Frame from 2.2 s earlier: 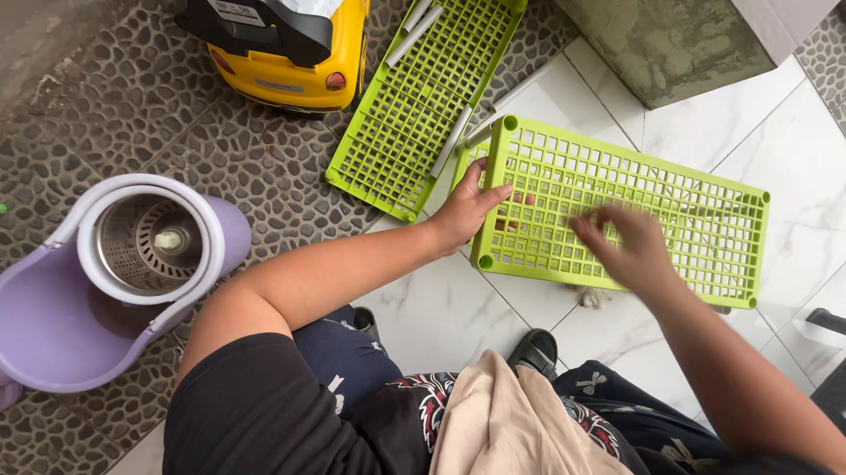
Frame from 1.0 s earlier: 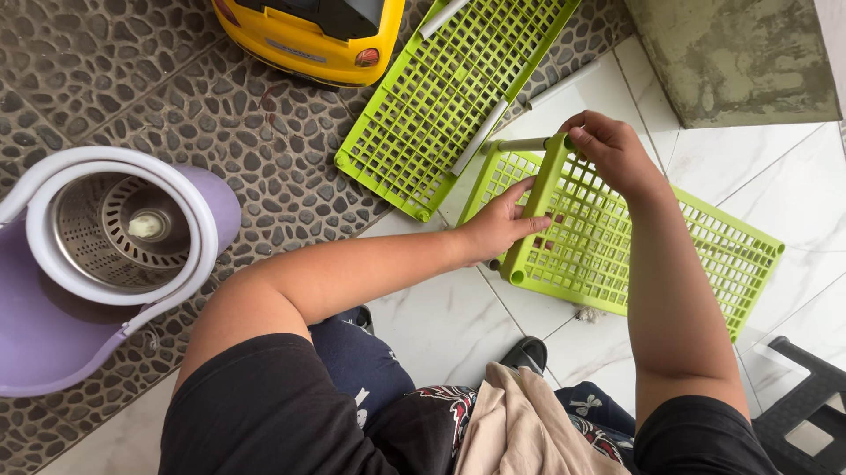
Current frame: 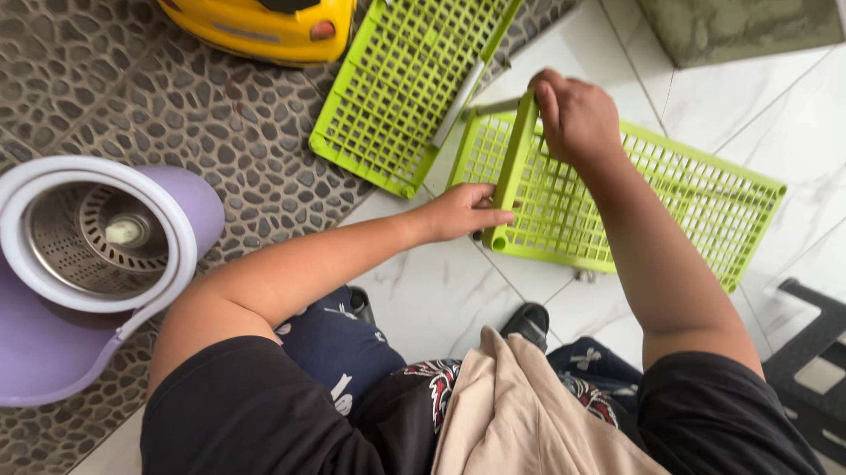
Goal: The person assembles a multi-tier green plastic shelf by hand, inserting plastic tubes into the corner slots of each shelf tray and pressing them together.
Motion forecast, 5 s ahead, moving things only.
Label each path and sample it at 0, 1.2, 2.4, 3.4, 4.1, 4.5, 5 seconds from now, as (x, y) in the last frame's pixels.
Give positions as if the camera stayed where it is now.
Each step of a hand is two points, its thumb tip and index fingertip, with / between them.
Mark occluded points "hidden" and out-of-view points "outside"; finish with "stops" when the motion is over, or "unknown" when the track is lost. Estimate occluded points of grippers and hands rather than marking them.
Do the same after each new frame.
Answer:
green plastic shelf rack: (634, 195) (623, 199) (629, 205) (653, 181) (648, 178) (666, 210) (710, 230)
left hand: (508, 213)/(516, 200) (463, 242)/(470, 211) (462, 237)/(465, 222) (504, 121)/(505, 107) (533, 99)/(521, 60) (557, 128)/(557, 88) (665, 183)/(678, 129)
right hand: (542, 82)/(536, 91) (491, 241)/(466, 207) (465, 210)/(481, 140) (730, 296)/(775, 297) (714, 308)/(691, 302) (680, 348)/(672, 349) (732, 315)/(806, 310)

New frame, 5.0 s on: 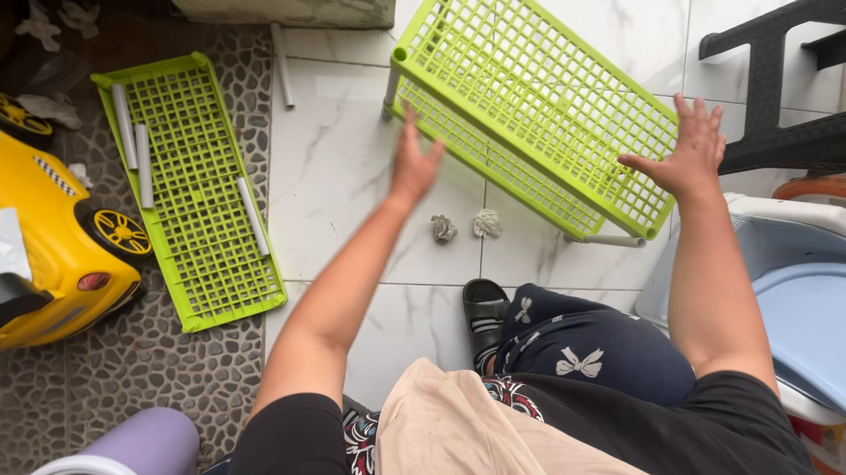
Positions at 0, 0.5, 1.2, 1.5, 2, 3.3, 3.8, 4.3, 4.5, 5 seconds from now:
green plastic shelf rack: (535, 116) (557, 120) (473, 145) (451, 165) (421, 166) (456, 170) (463, 209) (452, 207) (456, 198) (445, 178)
left hand: (444, 139)/(407, 100) (517, 157)/(499, 109) (338, 208)/(372, 204) (367, 273)/(360, 248) (364, 258)/(352, 253) (375, 253)/(365, 247) (375, 255)/(366, 254) (372, 253)/(365, 249) stops
right hand: (619, 164)/(680, 96) (614, 166)/(657, 172) (519, 192)/(499, 220) (477, 226)/(506, 222) (351, 281)/(333, 263) (463, 245)/(479, 209) (499, 268)/(493, 261) (481, 278)/(478, 262) (491, 277)/(513, 247) (363, 290)/(335, 263)

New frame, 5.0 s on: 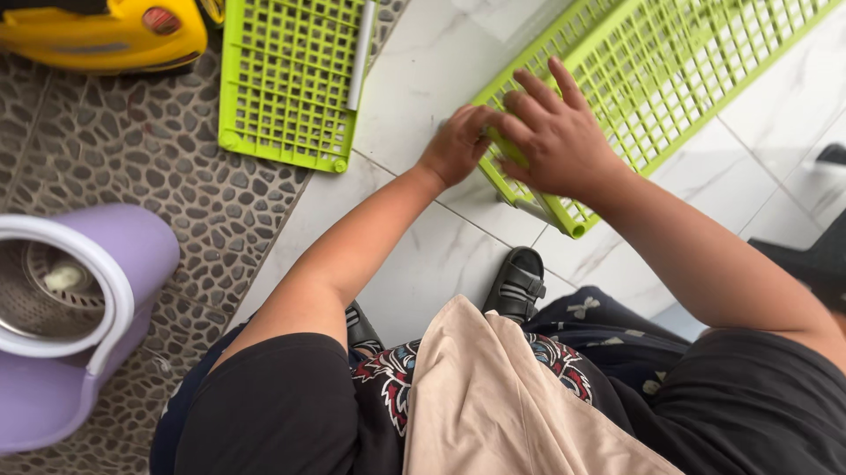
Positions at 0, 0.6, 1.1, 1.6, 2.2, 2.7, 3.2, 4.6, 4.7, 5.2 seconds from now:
green plastic shelf rack: (654, 92) (650, 61) (647, 78) (651, 93) (672, 91) (699, 95) (659, 38) stops
left hand: (489, 137)/(495, 119) (494, 135)/(504, 102) (490, 138)/(494, 118) (478, 147)/(479, 122) (476, 140)/(474, 141) (430, 173)/(448, 135) (336, 182)/(327, 148) (364, 124)/(337, 47) stops
right hand: (499, 162)/(494, 116) (444, 139)/(454, 55) (508, 182)/(501, 120) (523, 225)/(531, 159) (542, 171)/(564, 84) (477, 208)/(483, 112) (406, 146)/(403, 81) outside outside outside

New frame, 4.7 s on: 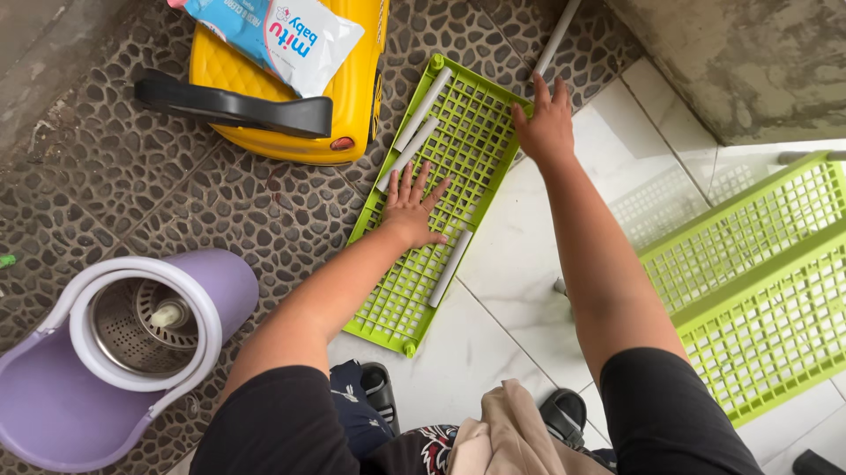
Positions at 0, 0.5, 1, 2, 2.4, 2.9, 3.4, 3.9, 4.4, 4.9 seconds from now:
green plastic shelf rack: (753, 297) (753, 297) (753, 297) (753, 297) (753, 297) (753, 297) (753, 297) (753, 297) (794, 299) (805, 314)
gray plastic tube: (558, 36) (565, 46) (590, 100) (453, 232) (673, 322) (785, 403) (747, 422) (721, 414) (831, 426) (683, 390)
gray plastic tube: (451, 269) (451, 269) (451, 269) (451, 269) (579, 287) (671, 328) (673, 342) (672, 347) (626, 215) (626, 215)
gray plastic tube: (408, 153) (408, 153) (408, 153) (429, 171) (517, 214) (647, 281) (661, 303) (655, 294) (587, 163) (546, 206)
left hand: (446, 241)/(447, 177) (445, 239)/(445, 174) (445, 239)/(447, 174) (406, 186)/(413, 167) (516, 232)/(504, 229) (662, 299)/(633, 311) (664, 320)/(650, 312) (658, 313)/(641, 316) (593, 192)/(598, 189) (567, 219)/(570, 201)
right hand: (514, 108)/(539, 73) (541, 87)/(555, 93) (551, 126)/(560, 124) (452, 259)/(465, 257) (624, 325)/(620, 316) (748, 382)/(749, 372) (734, 409)/(751, 399) (730, 413)/(753, 400) (795, 411)/(785, 396) (649, 391)/(668, 383)

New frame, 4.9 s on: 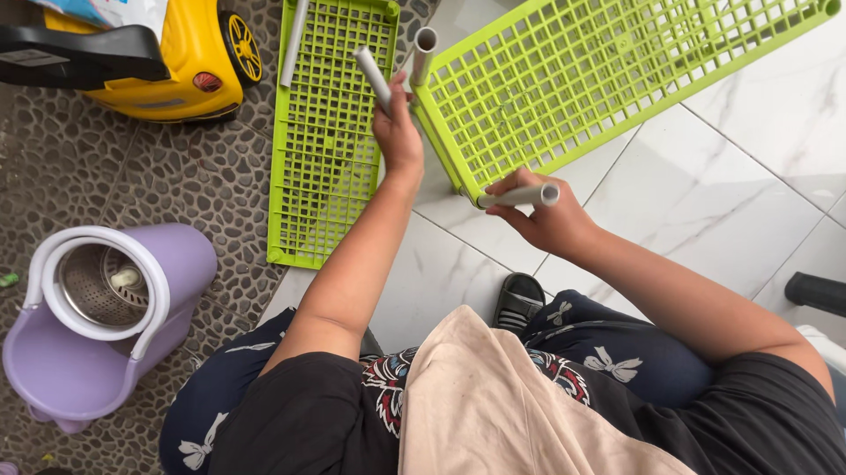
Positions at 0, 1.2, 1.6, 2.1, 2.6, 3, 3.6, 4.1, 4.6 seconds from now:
green plastic shelf rack: (608, 79) (611, 79) (618, 110) (597, 14) outside outside (615, 10) (603, 21) (660, 50)
gray plastic tube: (518, 197) outside stops
gray plastic tube: (375, 82) (422, 99) (423, 45) (327, 39) (700, 157) outside outside outside (699, 138)
left hand: (397, 86)/(404, 72) (444, 110)/(439, 105) (437, 58)/(431, 31) (351, 24)/(361, 33) (676, 176)/(692, 143) (664, 150)/(689, 71) (622, 192)/(659, 125) (637, 169)/(656, 108) (670, 145)/(680, 85)
right hand: (491, 211)/(503, 196) (513, 217)/(518, 168) (547, 186)/(559, 146) (504, 75)/(527, 29) (678, 167)/(673, 133) outside outside outside/(821, 122) (696, 153)/(705, 121)

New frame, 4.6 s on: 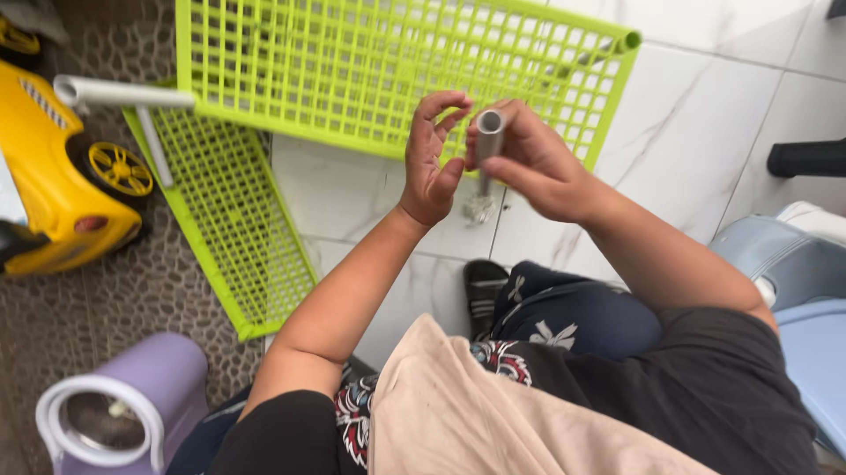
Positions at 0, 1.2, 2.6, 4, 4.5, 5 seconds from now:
gray plastic tube: (488, 148) (353, 199) (318, 174) (315, 213) (319, 229) (319, 221)
crumpled white wipe: (478, 208) hidden (340, 230) (353, 229) (388, 234) (398, 197)
left hand: (469, 162)/(459, 98) (336, 190)/(365, 167) (292, 168)/(349, 118) (287, 198)/(335, 194) (286, 215)/(348, 211) (289, 189)/(323, 197)
right hand: (493, 161)/(485, 130) (466, 205)/(452, 200) (371, 231)/(346, 229) (366, 230)/(343, 211) (380, 242)/(383, 253) (399, 199)/(425, 210)

